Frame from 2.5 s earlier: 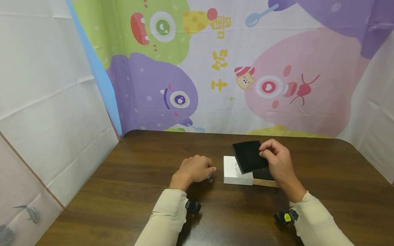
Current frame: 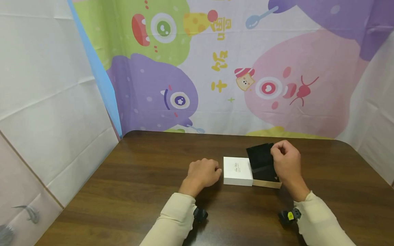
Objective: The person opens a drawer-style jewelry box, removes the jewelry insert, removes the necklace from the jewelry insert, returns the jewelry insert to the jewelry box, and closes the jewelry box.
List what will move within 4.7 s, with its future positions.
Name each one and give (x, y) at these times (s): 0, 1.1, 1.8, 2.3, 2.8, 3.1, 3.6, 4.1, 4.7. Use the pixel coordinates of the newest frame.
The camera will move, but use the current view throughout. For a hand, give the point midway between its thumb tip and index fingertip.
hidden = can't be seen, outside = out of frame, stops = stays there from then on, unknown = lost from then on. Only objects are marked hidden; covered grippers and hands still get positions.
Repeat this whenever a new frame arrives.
black jewelry insert: (261, 158) (266, 161) (266, 163) (265, 165) (263, 166) stops
left hand: (215, 170) (220, 168) stops
right hand: (268, 148) (272, 149) (271, 152) (269, 153) (266, 155) (266, 156) stops

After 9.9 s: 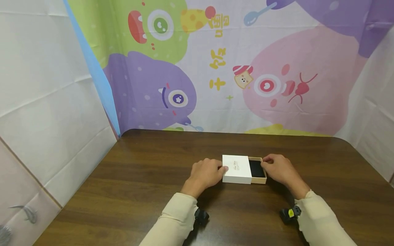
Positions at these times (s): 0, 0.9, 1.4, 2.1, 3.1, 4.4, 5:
right hand: (257, 160) (253, 161) (251, 162) (250, 162) (249, 162) stops

